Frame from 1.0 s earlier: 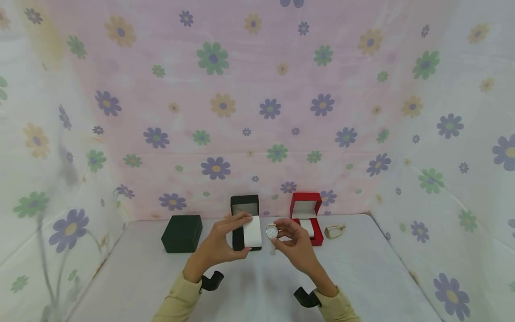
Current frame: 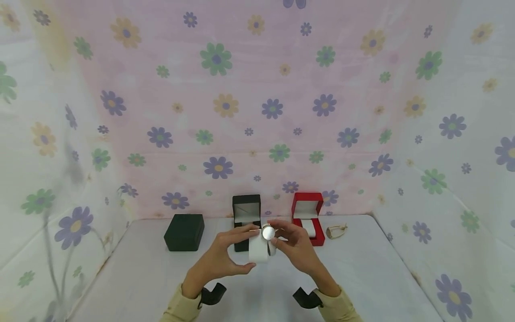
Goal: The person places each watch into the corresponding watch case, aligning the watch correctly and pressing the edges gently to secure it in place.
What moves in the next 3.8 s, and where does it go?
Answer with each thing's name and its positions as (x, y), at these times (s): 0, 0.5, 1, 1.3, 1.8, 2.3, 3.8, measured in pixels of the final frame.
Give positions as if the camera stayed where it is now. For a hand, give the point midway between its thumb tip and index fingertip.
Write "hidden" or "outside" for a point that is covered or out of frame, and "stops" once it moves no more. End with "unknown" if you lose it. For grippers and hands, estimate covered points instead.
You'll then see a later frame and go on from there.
white-strap watch: (268, 233) (267, 239) (266, 239) (265, 239) (266, 239) (263, 236) (263, 245)
right hand: (264, 231) (264, 239) (259, 243) (260, 243) (262, 246) (264, 259) (261, 248)

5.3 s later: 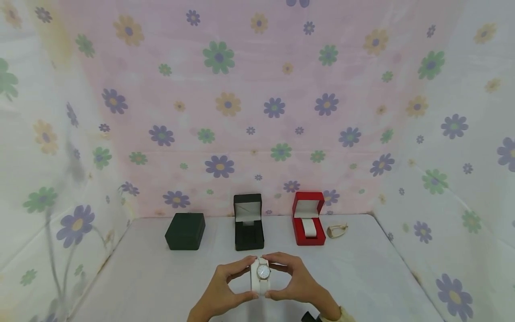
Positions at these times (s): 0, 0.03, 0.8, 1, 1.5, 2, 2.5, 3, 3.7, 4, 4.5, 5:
white-strap watch: (263, 272) (263, 272) (261, 270) (262, 270) (263, 268) (263, 270) (261, 272) (264, 277) (261, 289) (258, 285) (256, 256) (251, 234)
white watch cushion: (260, 276) (260, 276) (260, 276) (260, 275) (260, 273) (260, 274) (261, 274) (263, 277) (261, 292) (258, 287) (256, 260) (251, 237)
left hand: (252, 273) (252, 274) (252, 272) (254, 272) (253, 267) (254, 269) (252, 270) (255, 275) (254, 289) (251, 285) (247, 259) (243, 236)
right hand: (259, 272) (258, 272) (255, 269) (254, 267) (254, 269) (256, 270) (260, 271) (264, 274) (260, 288) (258, 283) (255, 258) (250, 236)

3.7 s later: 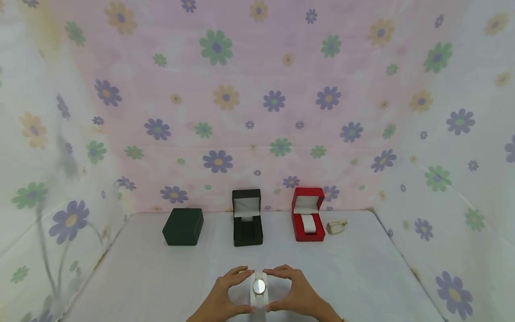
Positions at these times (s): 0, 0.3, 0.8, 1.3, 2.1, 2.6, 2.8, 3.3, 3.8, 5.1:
white-strap watch: (259, 286) (256, 282) (254, 254) (250, 231) (250, 223) (248, 220) (247, 220) (247, 222) stops
white watch cushion: (259, 290) (256, 285) (254, 257) (250, 234) (250, 225) (248, 224) (247, 224) (247, 226) stops
left hand: (252, 287) (249, 282) (245, 256) (242, 233) (241, 224) (240, 224) (240, 224) (239, 225) (239, 225) (228, 207)
right hand: (258, 286) (256, 281) (253, 255) (249, 233) (248, 225) (246, 223) (246, 224) (246, 227) (245, 226) (257, 203)

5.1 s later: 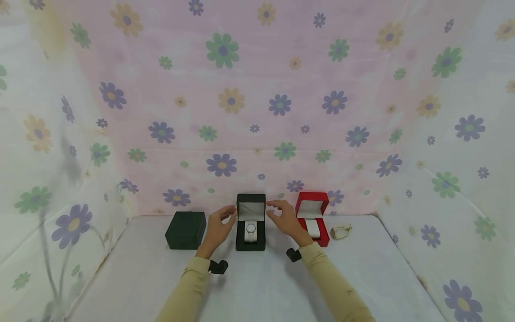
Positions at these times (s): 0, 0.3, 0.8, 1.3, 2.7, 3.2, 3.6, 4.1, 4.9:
left hand: (232, 210) (231, 195) (236, 194) (238, 197) (239, 220) (239, 235) (239, 236) (240, 238) (255, 262)
right hand: (261, 207) (259, 195) (253, 196) (253, 199) (252, 220) (252, 237) (253, 238) (254, 240) (304, 249)

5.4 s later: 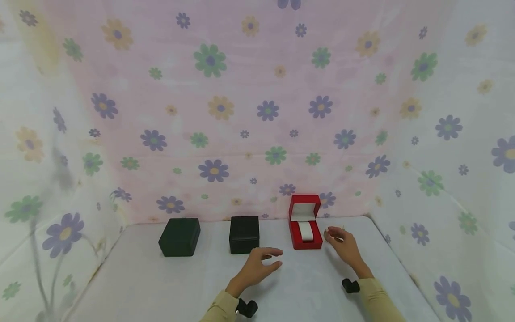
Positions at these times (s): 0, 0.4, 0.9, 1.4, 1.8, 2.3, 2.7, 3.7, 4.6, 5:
left hand: (278, 257) (291, 243) (298, 232) (300, 229) (299, 229) (300, 229) stops

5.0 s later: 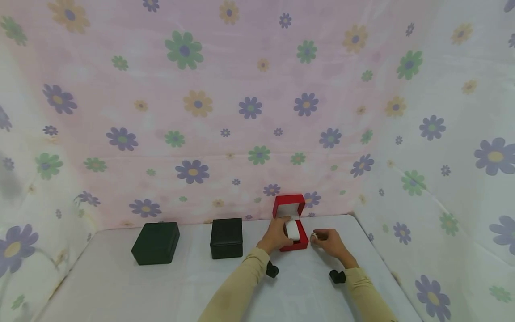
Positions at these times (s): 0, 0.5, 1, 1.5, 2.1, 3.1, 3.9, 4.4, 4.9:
gold watch: (315, 237) (316, 237) (314, 237) (306, 241) (289, 255) (257, 249) (247, 258) (244, 256) (240, 252)
white watch cushion: (292, 230) (295, 227) (292, 224) (286, 229) (264, 244) (241, 266) (238, 262) (234, 260) (231, 255)
left hand: (288, 229) (289, 227) (287, 223) (281, 229) (257, 245) (233, 266) (229, 265) (226, 261) (224, 257)
right hand: (307, 236) (309, 237) (307, 235) (298, 238) (281, 250) (250, 240) (239, 251) (237, 259) (239, 259)

